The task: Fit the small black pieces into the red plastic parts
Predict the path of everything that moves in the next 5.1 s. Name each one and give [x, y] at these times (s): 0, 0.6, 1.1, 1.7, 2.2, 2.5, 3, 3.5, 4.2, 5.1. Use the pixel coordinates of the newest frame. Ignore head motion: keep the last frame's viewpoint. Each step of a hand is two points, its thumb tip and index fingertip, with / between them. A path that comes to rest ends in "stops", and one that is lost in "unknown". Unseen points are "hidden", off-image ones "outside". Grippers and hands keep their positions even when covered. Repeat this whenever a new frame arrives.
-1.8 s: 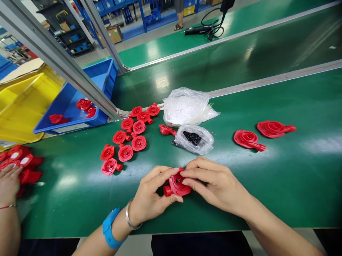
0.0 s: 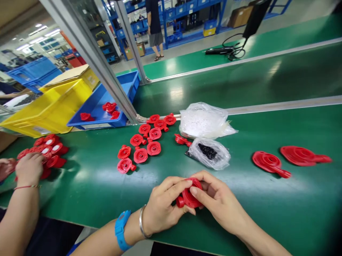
red plastic part: [191, 193] [167, 190] [120, 180] stops
red plastic part: [267, 162] [267, 162] [267, 162] [267, 162] [267, 124] [261, 127] [231, 160] [226, 184] stops
red plastic part: [299, 156] [299, 156] [299, 156] [256, 123] [263, 127] [261, 121] [230, 156] [234, 165] stops
red plastic part: [182, 140] [182, 140] [182, 140] [185, 124] [168, 133] [158, 138] [142, 146] stops
left hand: [258, 211]/[256, 184] [237, 190]/[237, 167] [242, 154]/[241, 140] [226, 147]/[226, 140] [237, 131]/[235, 123] [228, 133]/[226, 126] [240, 135]/[242, 129] [261, 151]/[260, 150] [255, 139]/[256, 139] [253, 135]/[252, 131]
right hand: [253, 188]/[252, 188] [254, 185]/[253, 173] [264, 180]/[261, 173] outside outside outside [317, 169]/[314, 159] [271, 123]/[269, 123] [256, 123]/[259, 120] [262, 149]/[260, 151]

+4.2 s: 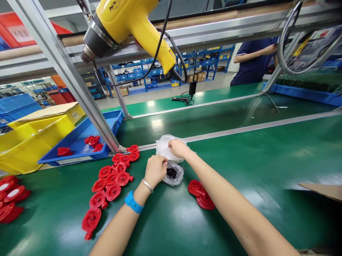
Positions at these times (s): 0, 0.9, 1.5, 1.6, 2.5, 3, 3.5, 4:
left hand: [229, 164]/[230, 164] [226, 160]/[225, 157] [231, 193]/[229, 185] [231, 194]/[228, 186] [233, 195]/[223, 191] [231, 194]/[220, 192] [231, 195]/[220, 191] [228, 195]/[222, 194]
right hand: [230, 151]/[232, 149] [235, 171]/[235, 174] [236, 189]/[234, 191] [235, 191]/[231, 192] [234, 196]/[228, 194] [233, 192]/[230, 192] stops

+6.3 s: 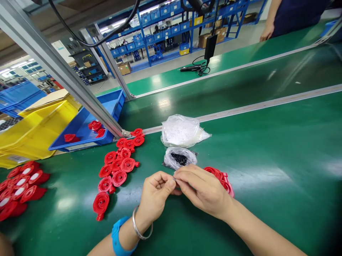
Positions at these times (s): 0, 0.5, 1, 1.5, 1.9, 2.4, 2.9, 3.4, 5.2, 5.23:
red plastic part: [213, 174] [213, 174] [217, 168] [188, 172] [181, 189] [183, 194] [183, 185] [175, 206] [121, 187] [121, 187]
left hand: [238, 182]/[236, 187] [243, 188]/[242, 191] [275, 184]/[286, 171] [244, 183]/[246, 169] [238, 194]/[242, 180] [241, 200]/[245, 186] [239, 192]/[243, 183] [238, 195]/[242, 186] [242, 163]/[243, 162] [242, 161]/[243, 161]
right hand: [244, 182]/[237, 182] [247, 190]/[237, 188] [312, 193]/[310, 190] [280, 190]/[277, 187] [253, 194]/[249, 192] [253, 197]/[247, 196] [261, 199]/[251, 190] [253, 206]/[240, 199] [237, 139]/[240, 135] [237, 139]/[241, 136]

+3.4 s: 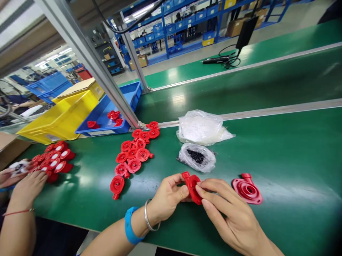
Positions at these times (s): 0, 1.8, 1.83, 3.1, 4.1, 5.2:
red plastic part: [194, 188] [151, 162] stops
clear bag of small black pieces: [197, 157] [197, 157] [197, 157] [187, 151] [214, 161] [214, 161]
left hand: [255, 189]/[258, 182] [259, 159]/[260, 158] [259, 158]/[260, 158] [249, 139]/[249, 139] [254, 184]/[252, 186] [254, 189]/[254, 193]
right hand: [270, 203]/[257, 193] [254, 135]/[258, 131] [254, 135]/[259, 132] [265, 157]/[261, 158] [266, 187]/[265, 188] [261, 191]/[254, 189]

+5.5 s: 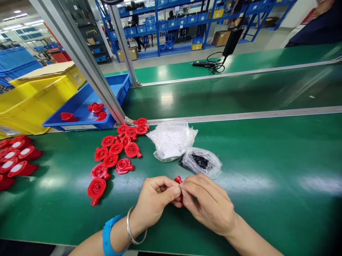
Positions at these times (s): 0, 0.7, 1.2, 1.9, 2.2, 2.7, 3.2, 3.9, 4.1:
red plastic part: [181, 194] [181, 194] [181, 194] [183, 186] [177, 179] [180, 175] [181, 180] [176, 175] [176, 176]
left hand: [244, 190]/[243, 195] [241, 189]/[240, 193] [240, 186]/[239, 191] [247, 208]/[251, 187] [245, 196]/[243, 182] [239, 184]/[241, 173] [240, 190]/[241, 177] [235, 182]/[238, 177] [236, 183]/[238, 178]
right hand: [249, 192]/[243, 191] [248, 193]/[242, 190] [250, 188]/[244, 184] [262, 175]/[260, 176] [266, 176]/[264, 175] [251, 185]/[246, 184] [252, 187]/[245, 190] [253, 192]/[242, 186] [250, 192]/[242, 192]

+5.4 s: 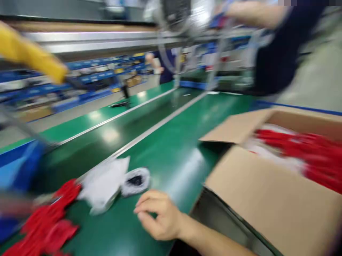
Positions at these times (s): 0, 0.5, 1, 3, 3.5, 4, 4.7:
bunch of red plastic parts: hidden hidden [336, 121] [328, 124] outside [210, 147] outside
right hand: [207, 219]/[198, 220] outside outside outside unknown

